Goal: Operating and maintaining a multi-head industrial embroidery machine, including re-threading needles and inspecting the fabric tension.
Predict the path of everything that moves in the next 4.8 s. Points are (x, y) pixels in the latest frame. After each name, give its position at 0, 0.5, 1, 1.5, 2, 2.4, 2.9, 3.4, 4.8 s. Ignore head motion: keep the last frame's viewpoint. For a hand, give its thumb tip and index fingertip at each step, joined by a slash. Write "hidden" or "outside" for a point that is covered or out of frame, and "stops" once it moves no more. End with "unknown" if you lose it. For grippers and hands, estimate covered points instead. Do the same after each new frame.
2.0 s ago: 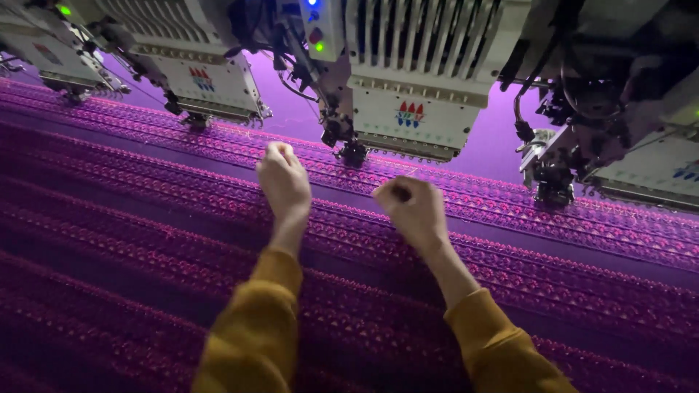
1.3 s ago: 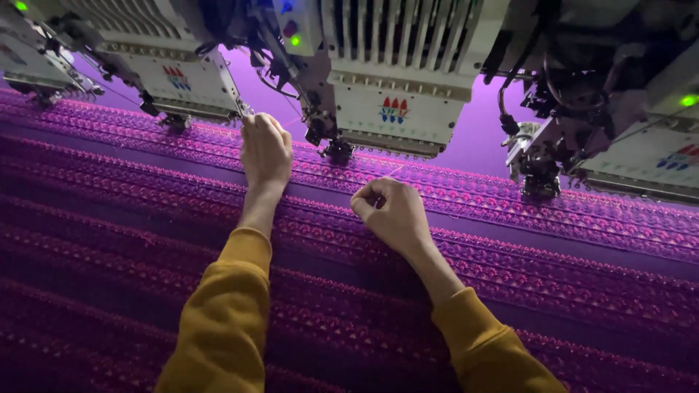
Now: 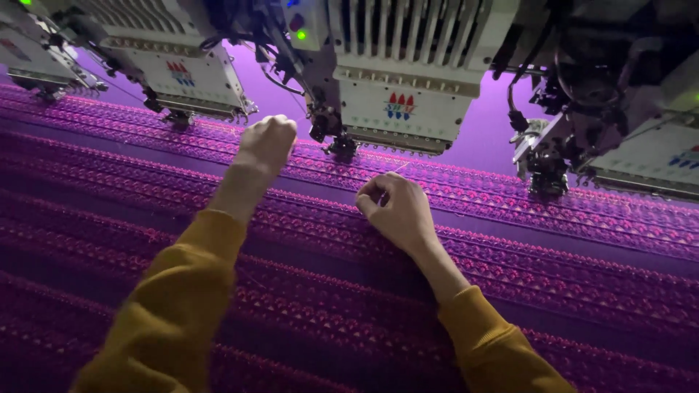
small tangle of pink thread: hidden hidden hidden hidden hidden (373, 216) (394, 223) hidden hidden
left hand: (281, 142)/(284, 143) (283, 144)/(282, 143) (304, 221)/(293, 200) (310, 210)/(309, 198) (321, 209)/(321, 199) (361, 211)/(374, 229) (370, 206)/(389, 222) (383, 220)/(388, 247) (278, 137)/(281, 126)
right hand: (361, 202)/(360, 198) (362, 201)/(362, 198) (382, 179)/(379, 175) (385, 153)/(385, 150) (382, 155)/(383, 150) (387, 247)/(378, 230) (402, 171)/(393, 178) (389, 161)/(382, 164) (358, 179)/(342, 168)

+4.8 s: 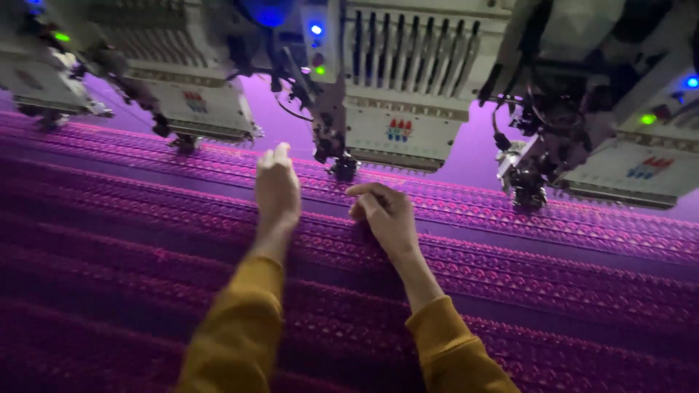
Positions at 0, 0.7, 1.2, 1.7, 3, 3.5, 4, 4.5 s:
left hand: (284, 162)/(286, 151) (276, 164)/(260, 155) (364, 229)/(364, 227) (380, 195)/(381, 200) (394, 213)/(401, 212) (414, 194)/(410, 197) (416, 192)/(416, 195) (427, 210)/(430, 213)
right hand: (364, 199)/(349, 189) (361, 199)/(345, 194) (405, 220)/(395, 222) (423, 225)/(410, 219) (456, 219)/(440, 213) (455, 218)/(440, 213) (458, 220)/(443, 214) (491, 268)/(474, 253)

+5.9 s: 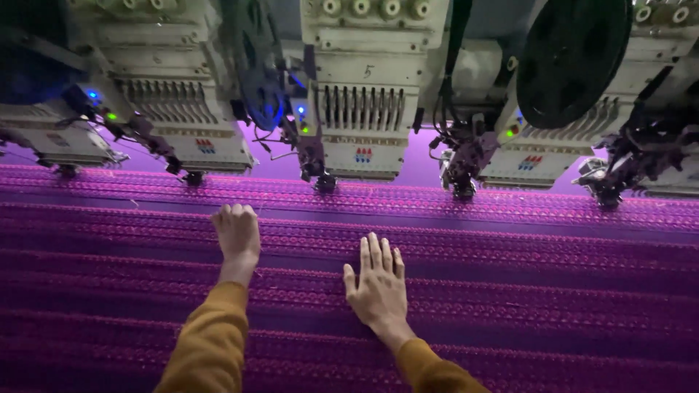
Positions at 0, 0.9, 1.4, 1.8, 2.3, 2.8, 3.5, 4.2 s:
small tangle of pink thread: hidden (335, 254) (337, 248) (344, 267) (356, 297) outside outside hidden
left hand: (244, 219)/(248, 220) (371, 219)/(367, 222) (380, 215)/(373, 222) (381, 214)/(379, 222) (343, 293)/(345, 294) outside outside outside
right hand: (346, 268)/(364, 238) (385, 281)/(380, 248) (387, 279)/(383, 255) (388, 279)/(386, 253) (406, 310)/(391, 285) outside outside unknown

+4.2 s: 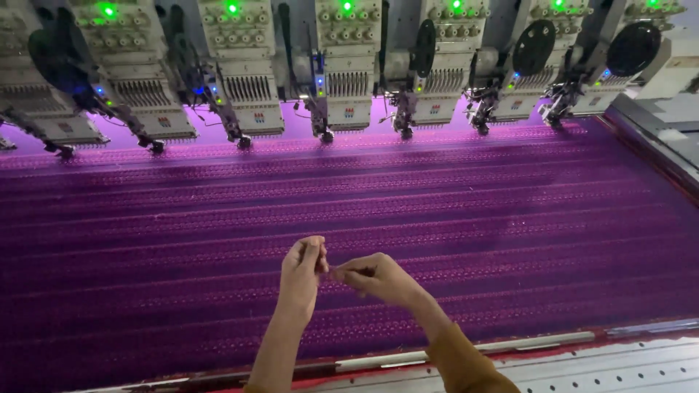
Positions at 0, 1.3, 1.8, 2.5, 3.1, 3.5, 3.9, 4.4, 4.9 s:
small tangle of pink thread: (331, 272) (370, 262) (406, 259) (480, 188) hidden hidden hidden hidden hidden
left hand: (314, 239)/(323, 246) (367, 252)/(379, 247) (403, 262)/(406, 259) (473, 187)/(479, 189) (488, 181)/(484, 180) (534, 177)/(538, 182) (542, 180)/(538, 181) (548, 173)/(550, 177) (532, 185)/(530, 191)
right hand: (343, 276)/(332, 277) (371, 261)/(361, 261) (411, 259)/(406, 261) (492, 195)/(487, 190) (512, 193)/(507, 186) (561, 191)/(559, 185) (564, 189)/(561, 184) (571, 193)/(565, 186) (569, 195)/(563, 188)

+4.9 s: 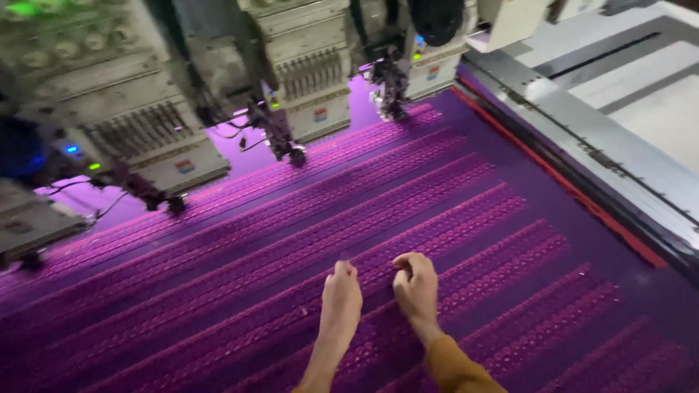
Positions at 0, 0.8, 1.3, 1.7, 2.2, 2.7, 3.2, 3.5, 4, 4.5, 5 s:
small tangle of pink thread: hidden hidden (293, 321) (311, 332) (337, 346) (367, 362) hidden hidden hidden hidden (369, 391)
left hand: (351, 270)/(353, 276) (296, 304)/(302, 306) (279, 316)/(283, 317) (292, 308)/(298, 308) (281, 321)/(292, 312) (362, 359)/(361, 366) (356, 311)/(355, 312) (365, 304)/(364, 306) (353, 293)/(352, 293) (354, 298)/(357, 302) (363, 389)/outside
right hand: (406, 275)/(395, 264) (388, 250)/(384, 253) (396, 245)/(395, 248) (407, 250)/(403, 253) (403, 265)/(401, 267) (377, 356)/(372, 351) (413, 313)/(409, 307) (413, 304)/(412, 301) (437, 279)/(437, 275) (417, 321)/(414, 325) (376, 371)/(374, 380)

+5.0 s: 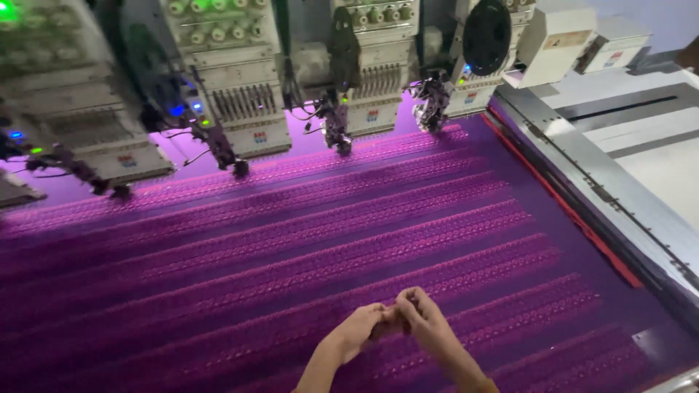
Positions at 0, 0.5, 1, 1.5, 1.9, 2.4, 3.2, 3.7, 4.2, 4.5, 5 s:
small tangle of pink thread: (392, 314) (369, 348) (346, 381) outside outside outside outside outside outside hidden hidden
left hand: (386, 315)/(391, 318) outside outside outside outside outside outside outside outside outside outside
right hand: (400, 299)/(397, 307) outside outside outside outside outside outside outside outside outside outside

